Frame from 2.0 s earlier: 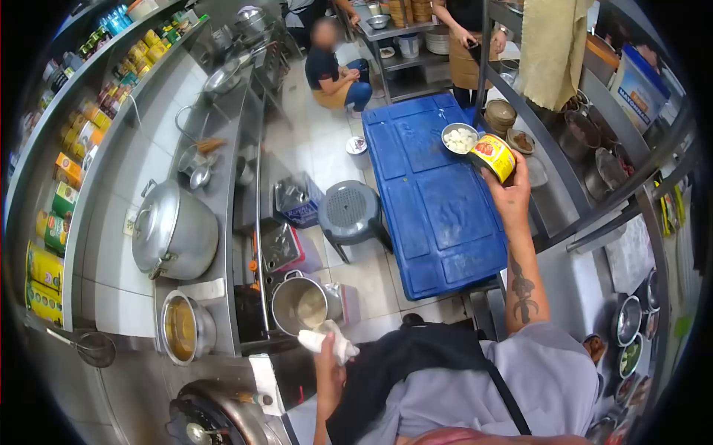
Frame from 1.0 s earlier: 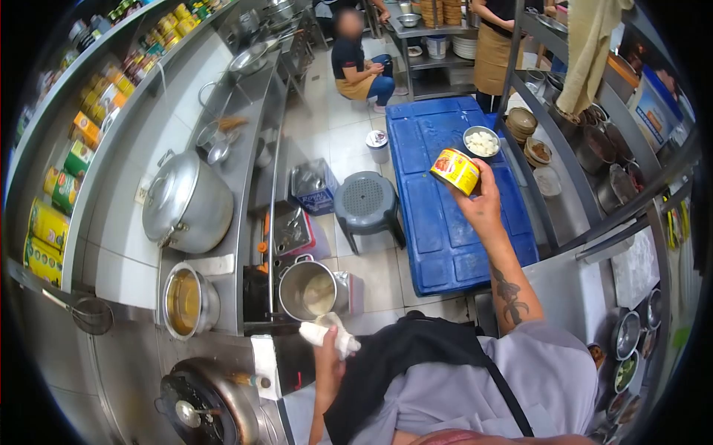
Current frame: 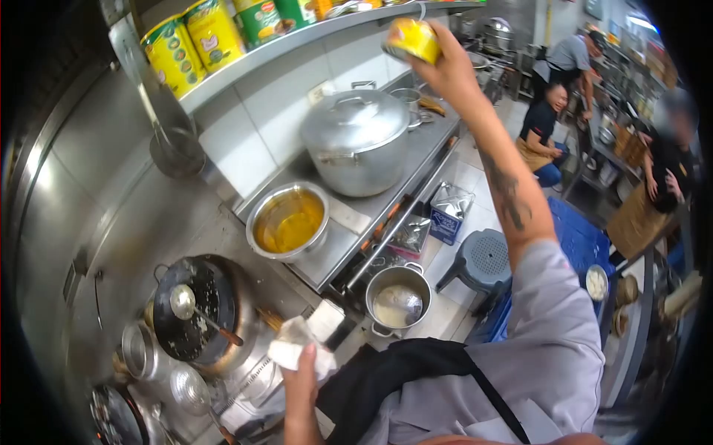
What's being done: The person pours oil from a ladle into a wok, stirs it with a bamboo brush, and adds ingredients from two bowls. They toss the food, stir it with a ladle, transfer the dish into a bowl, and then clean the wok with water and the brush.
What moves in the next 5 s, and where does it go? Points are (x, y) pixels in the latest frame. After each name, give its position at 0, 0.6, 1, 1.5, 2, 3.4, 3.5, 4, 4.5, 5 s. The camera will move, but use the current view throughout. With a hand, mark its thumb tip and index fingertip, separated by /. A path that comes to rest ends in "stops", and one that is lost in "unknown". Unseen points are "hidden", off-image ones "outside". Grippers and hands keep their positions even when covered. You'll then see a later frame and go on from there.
yellow can: (412, 40) (297, 24) hidden hidden hidden hidden hidden hidden hidden hidden
folded white cloth: (299, 348) (313, 386) (327, 419) outside outside (227, 432) (229, 431) (222, 423) (227, 432) (230, 412)
long steel ladle with wooden handle: (202, 317) (202, 317) (202, 317) (204, 317) (185, 337) (148, 323) (146, 323) (130, 312) (139, 347) (135, 346)
left hand: (308, 343)/(303, 331) (323, 374)/(314, 374) (328, 417)/(316, 414) outside outside (222, 431)/(223, 429) (224, 430)/(226, 428) (221, 423)/(212, 420) (220, 429)/(221, 431) (231, 416)/(221, 418)
right hand: (411, 55)/(424, 22) (307, 24)/(304, 15) (274, 268)/(258, 261) (221, 326)/(222, 330) (194, 348)/(197, 352) (137, 335)/(137, 333) (144, 335)/(143, 334) (143, 329)/(146, 330) (145, 357)/(147, 358) (127, 345)/(130, 351)

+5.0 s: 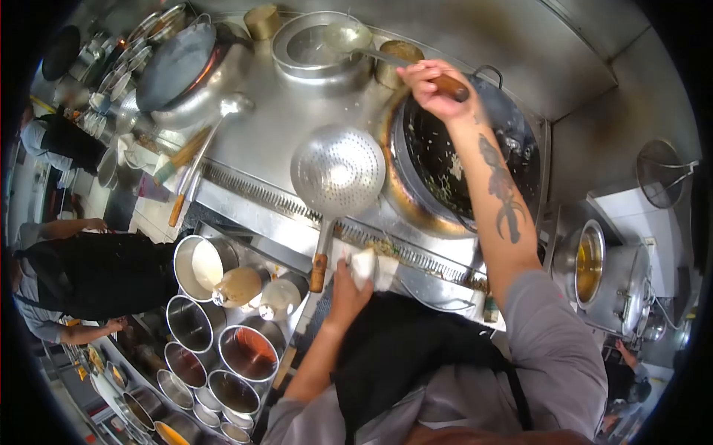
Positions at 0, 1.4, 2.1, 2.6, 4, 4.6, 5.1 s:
long steel ladle with wooden handle: (379, 55) (578, 241) (320, 57) (380, 41) (650, 311) (625, 302) (617, 316)
perforated steel skimmer with wooden handle: (338, 175) (339, 181) (330, 194) (363, 185) (483, 170) (501, 180) (513, 177)
left hand: (368, 282)/(345, 260) (344, 276)/(333, 265) (350, 288)/(343, 280) (369, 299)/(360, 286) (470, 226)/(468, 229) (486, 223)/(487, 227) (492, 226)/(493, 229)
right hand: (426, 63)/(401, 66) (523, 252)/(522, 244) (339, 77)/(339, 82) (419, 45)/(418, 49) (572, 284)/(567, 272) (553, 292)/(548, 280) (549, 294)/(543, 286)

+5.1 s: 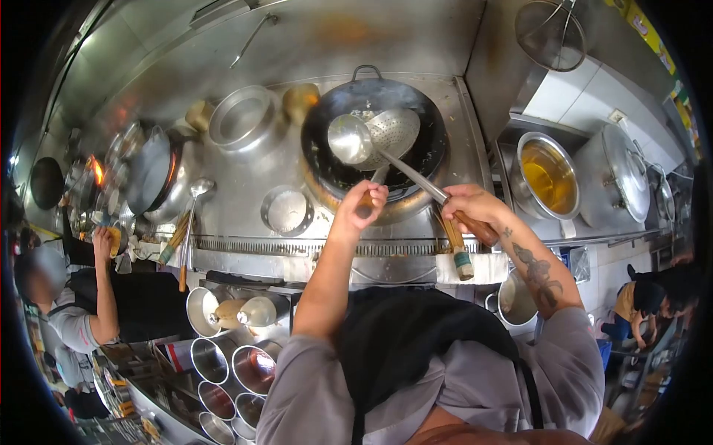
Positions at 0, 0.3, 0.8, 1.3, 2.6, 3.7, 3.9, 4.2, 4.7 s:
long steel ladle with wooden handle: (401, 168) (427, 120) (437, 142) (418, 175) (358, 182) (334, 180) (327, 187) stops
perforated steel skimmer with wooden handle: (390, 139) (380, 148) (327, 123) (304, 118) (290, 202) stops
bamboo wok brush: (456, 243) (456, 243) (456, 243) (456, 243) (452, 224) (377, 152) (369, 158) (369, 148) (372, 154)
left hand: (375, 185)/(381, 188) (370, 191)/(375, 195) (327, 198)/(319, 187) (317, 201)/(309, 190) (344, 240)/(340, 235) (289, 221)/(284, 217) (292, 228)/(286, 224) (293, 218)/(290, 217) (291, 225)/(290, 216)
right hand: (447, 212)/(439, 209) (462, 191)/(453, 171) (470, 221)/(472, 192) (476, 240)/(471, 213) (452, 255)/(465, 238) (409, 164)/(411, 154) (403, 161)/(404, 159) (400, 156)/(401, 148) (393, 163)/(400, 161)

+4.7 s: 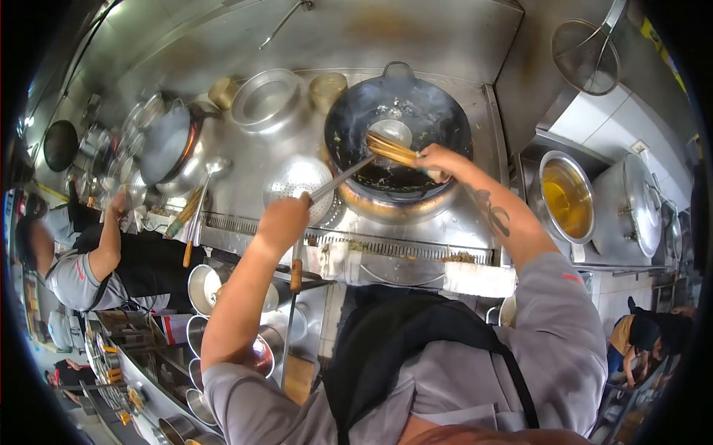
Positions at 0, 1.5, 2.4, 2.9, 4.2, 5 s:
long steel ladle with wooden handle: (348, 175) (358, 168) (369, 167) (377, 166) (357, 178) (368, 172)
bamboo wok brush: (396, 152) (409, 138) (413, 134) (418, 131) (413, 129) (420, 137)
left hand: (307, 214)/(306, 205) (293, 190)/(293, 188) (299, 193)/(296, 191) (301, 187)/(301, 183) (308, 240)/(303, 235) (310, 228)/(298, 229)
right hand: (416, 164)/(423, 163) (430, 156)/(434, 152) (434, 154)/(439, 147) (437, 153)/(442, 145) (442, 155)/(443, 139) (445, 157)/(449, 151)

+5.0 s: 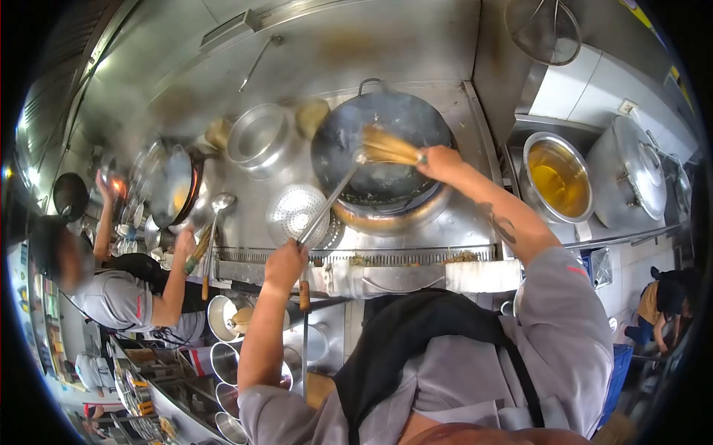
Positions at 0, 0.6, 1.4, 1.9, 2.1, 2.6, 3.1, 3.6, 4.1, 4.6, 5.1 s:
long steel ladle with wooden handle: (338, 192) (338, 196) (338, 196) (350, 199) (362, 201) (354, 172) (460, 193) (483, 227) stops
bamboo wok brush: (392, 149) (405, 148) (403, 144) (393, 140) (389, 139) (463, 130) (501, 227) (517, 190) (393, 170) (372, 154) (392, 141)
left hand: (304, 250)/(294, 252) (302, 261)/(294, 260) (307, 268)/(300, 268) (339, 262)/(337, 264) (363, 250)/(362, 254) (365, 256)/(358, 252) (451, 246)/(445, 235) (479, 257)/(479, 252) (382, 303)/(385, 296) (355, 375)/(358, 378) (337, 356)/(342, 362)
right hand: (420, 163)/(425, 157) (428, 156)/(433, 150) (420, 153)/(431, 153) (409, 151)/(418, 146) (406, 154)/(415, 150) (479, 166)/(484, 162) (508, 251)/(502, 256) (524, 233)/(518, 225) (433, 178)/(423, 161) (388, 159)/(394, 152) (410, 152)/(416, 147)

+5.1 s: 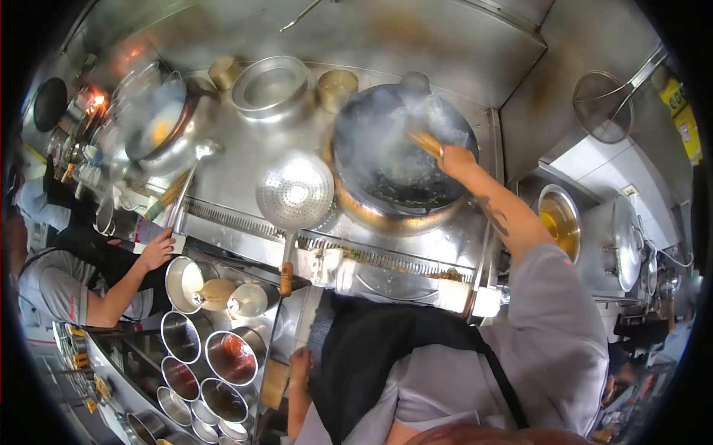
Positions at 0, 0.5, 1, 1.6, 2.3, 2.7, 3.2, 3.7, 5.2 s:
bamboo wok brush: (428, 145) (399, 171) (429, 140) (380, 152) (408, 174) (420, 181) (450, 152) (388, 161) (412, 168)
left hand: (308, 350)/(312, 357) (317, 369)/(319, 375) (311, 362)/(317, 368) (313, 358)/(318, 363) (312, 359)/(317, 366) (309, 363)/(315, 368) (311, 363)/(313, 366) (314, 364)/(319, 371) (318, 357)/(321, 358)
right hand: (444, 162)/(448, 159) (419, 189)/(423, 179) (441, 151)/(446, 148) (400, 169)/(404, 162) (434, 185)/(438, 177) (443, 182)/(447, 175) (465, 171)/(472, 165) (404, 178)/(409, 173) (437, 181)/(441, 172)

